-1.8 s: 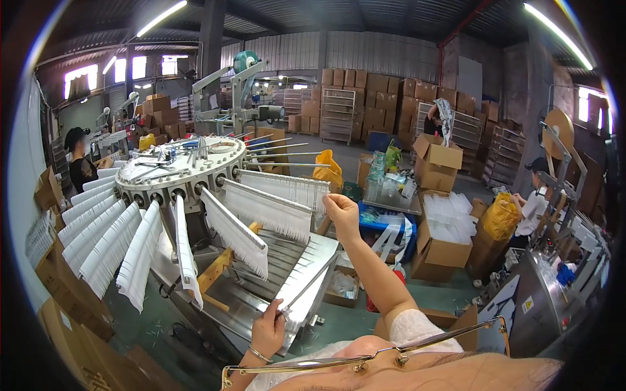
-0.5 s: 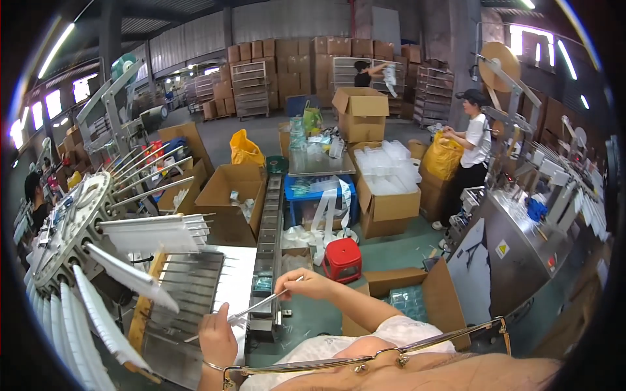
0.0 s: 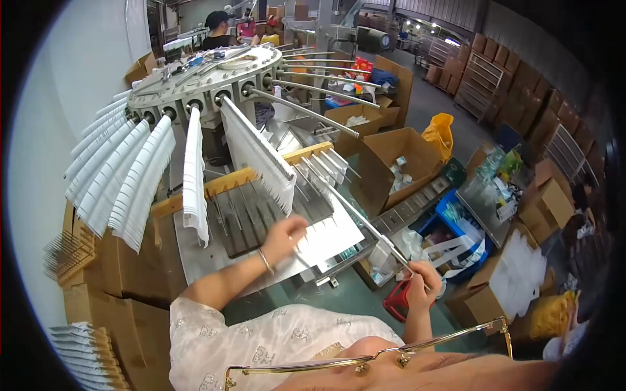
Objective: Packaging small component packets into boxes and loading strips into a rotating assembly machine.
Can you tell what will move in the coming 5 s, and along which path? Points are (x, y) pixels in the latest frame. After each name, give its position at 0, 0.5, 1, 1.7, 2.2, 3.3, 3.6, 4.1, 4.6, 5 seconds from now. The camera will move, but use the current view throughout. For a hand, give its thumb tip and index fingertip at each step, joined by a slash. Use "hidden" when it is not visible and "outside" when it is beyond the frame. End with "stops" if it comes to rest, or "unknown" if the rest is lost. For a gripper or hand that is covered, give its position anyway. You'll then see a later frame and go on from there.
thin metal transfer rod: (370, 227) (350, 213) (358, 223) (342, 201) (380, 221) (363, 205) (359, 199) (398, 231) (415, 237) (410, 231)
bunch of small white packets: (329, 168) (329, 168) (329, 168) (320, 177) (357, 203) (345, 189) (347, 191) (394, 241) (416, 232) (406, 231)
left hand: (304, 233)/(306, 223) (299, 174)/(296, 173) (293, 174)/(292, 174) (302, 193)/(307, 186) (306, 168)/(306, 171) (315, 164)/(314, 168) (318, 169)/(321, 167) (349, 208)/(355, 194) (363, 208)/(368, 211) (358, 205)/(360, 195)
right hand: (415, 272)/(411, 264) (380, 237)/(377, 233) (395, 264)/(393, 259) (359, 229)/(359, 224) (411, 261)/(408, 254) (396, 231)/(393, 230) (390, 236)/(386, 235) (451, 273)/(441, 273) (480, 264)/(460, 263) (478, 247)/(457, 251)

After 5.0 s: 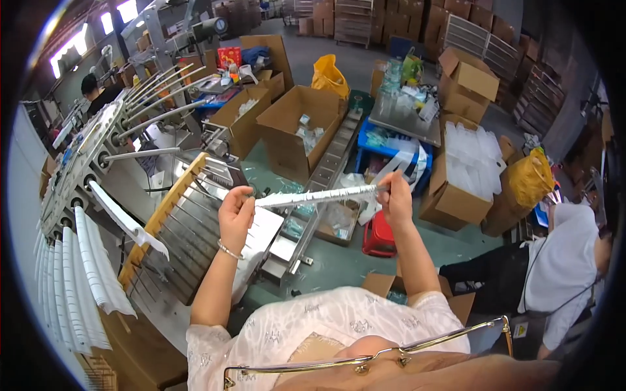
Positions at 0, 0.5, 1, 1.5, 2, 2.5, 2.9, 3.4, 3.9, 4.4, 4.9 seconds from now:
thin metal transfer rod: (318, 197) (311, 195) (304, 205) (272, 151) (172, 145) (163, 145) (175, 142) (178, 144) (244, 137) (198, 149) (248, 138)
bunch of small white packets: (318, 197) (311, 205) (302, 221) (269, 169) (159, 167) stops
left hand: (254, 201)/(251, 191) (241, 202)/(243, 194) (227, 205)/(225, 199) (177, 161)/(178, 143) (234, 280)/(239, 273) (219, 312)/(220, 309) (214, 316)/(214, 313) (221, 307)/(222, 304) (232, 299)/(232, 295) (240, 298)/(241, 294) (234, 294)/(235, 290)
right hand: (402, 173)/(383, 188) (398, 165)/(378, 180) (414, 185)/(394, 197) (413, 146)/(387, 149) (243, 126)/(231, 130) (245, 116)/(236, 142) (255, 117)/(242, 143) (262, 117)/(246, 140) (347, 119)/(330, 136) (271, 125)/(257, 142) (357, 127)/(337, 140)

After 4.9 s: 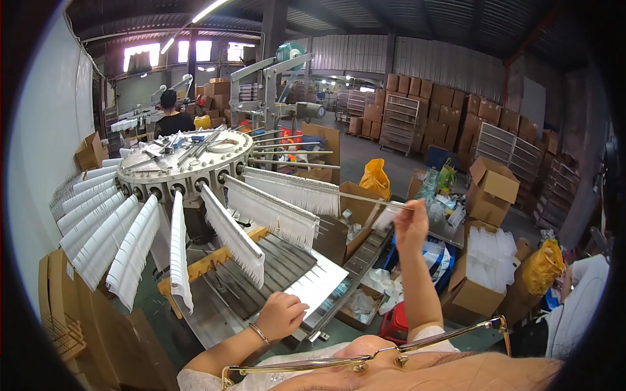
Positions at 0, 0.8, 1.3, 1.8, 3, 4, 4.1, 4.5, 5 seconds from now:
thin metal transfer rod: (358, 197) (331, 274) (352, 295) (339, 303) (366, 235) (311, 292) (281, 282) (269, 280) (269, 280)
left hand: (304, 313)/(307, 309) (315, 279)/(325, 266) (316, 298)/(326, 287) (302, 306)/(312, 294) (281, 226)/(286, 230) (254, 321)/(252, 310) (234, 310)/(232, 302) (160, 312)/(159, 304) (249, 271)/(252, 269)
right hand: (426, 202)/(414, 208) (394, 258)/(382, 268) (348, 210)/(342, 205) (342, 206)/(340, 203) (391, 250)/(389, 245) (330, 281)/(323, 282) (301, 275)/(299, 273) (317, 230)/(310, 230) (303, 258)/(291, 234)

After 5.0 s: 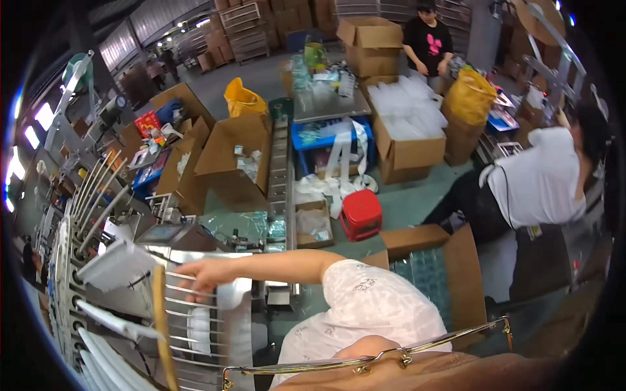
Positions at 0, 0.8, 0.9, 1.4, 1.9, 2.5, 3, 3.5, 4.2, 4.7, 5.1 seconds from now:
wooden pin rack filled with white packets: hidden hidden hidden hidden hidden hidden outside outside (177, 337) (167, 332) (160, 336)
left hand: (191, 306)/(191, 300) outside outside outside outside outside outside outside outside outside outside
right hand: (197, 291)/(170, 273) outside outside outside unknown

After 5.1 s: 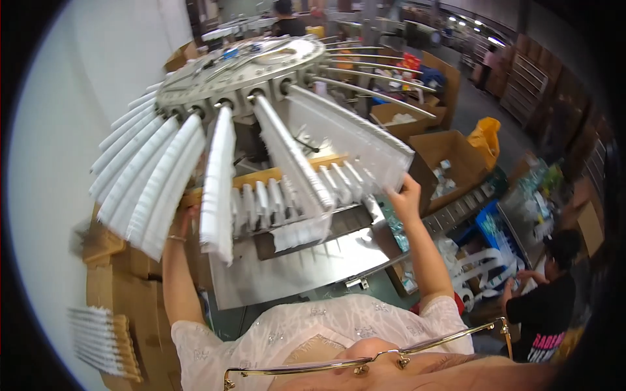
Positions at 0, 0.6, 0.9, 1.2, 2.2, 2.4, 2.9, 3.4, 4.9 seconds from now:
thin metal transfer rod: (305, 219) (303, 225) (308, 256) (283, 273) (283, 287) (276, 262) (324, 302) (368, 318) (475, 145)
bunch of small white packets: hidden hidden hidden hidden (283, 301) (273, 264) (316, 304) (356, 324) (474, 155)
left hand: (196, 199)/(196, 192) (260, 249)/(257, 235) (251, 253)/(251, 252) (259, 260)/(263, 250) (266, 223)/(269, 208) (265, 221)/(263, 193) (271, 264)/(279, 245) (325, 261)/(337, 254) (413, 118)/(424, 107)
right hand: (388, 184)/(400, 189) (356, 223)/(357, 212) (370, 258)/(368, 255) (355, 310)/(346, 307) (310, 360)/(307, 352) (307, 327)/(303, 319) (375, 371)/(367, 357) (425, 367)/(413, 361) (528, 173)/(519, 171)

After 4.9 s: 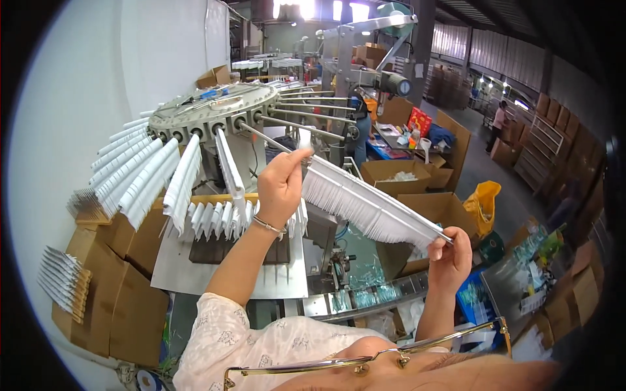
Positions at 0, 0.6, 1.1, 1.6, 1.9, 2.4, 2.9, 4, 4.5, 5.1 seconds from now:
thin metal transfer rod: (379, 195) (318, 162) (306, 149) (300, 146) (301, 149) (304, 151) (305, 153) (334, 168) (418, 223) (239, 283)
bunch of small white packets: (370, 206) (279, 175) (240, 155) (237, 150) (234, 150) stops
left hand: (299, 163)/(311, 151) (277, 250)/(284, 236) (204, 272)/(208, 269) (211, 272)/(214, 270) (213, 272)/(217, 269) (213, 275)/(217, 272) (213, 276)/(217, 274) (217, 282)/(221, 280) (216, 279)/(220, 277) (201, 269)/(203, 264)
right hand: (466, 235)/(451, 231) (375, 186)/(368, 179) (383, 172)/(364, 173) (373, 168)/(355, 179) (374, 172)/(355, 184) (381, 173)/(360, 184) (384, 175)/(362, 186) (410, 192)/(390, 201) (493, 281)/(469, 289) (300, 309)/(293, 311)

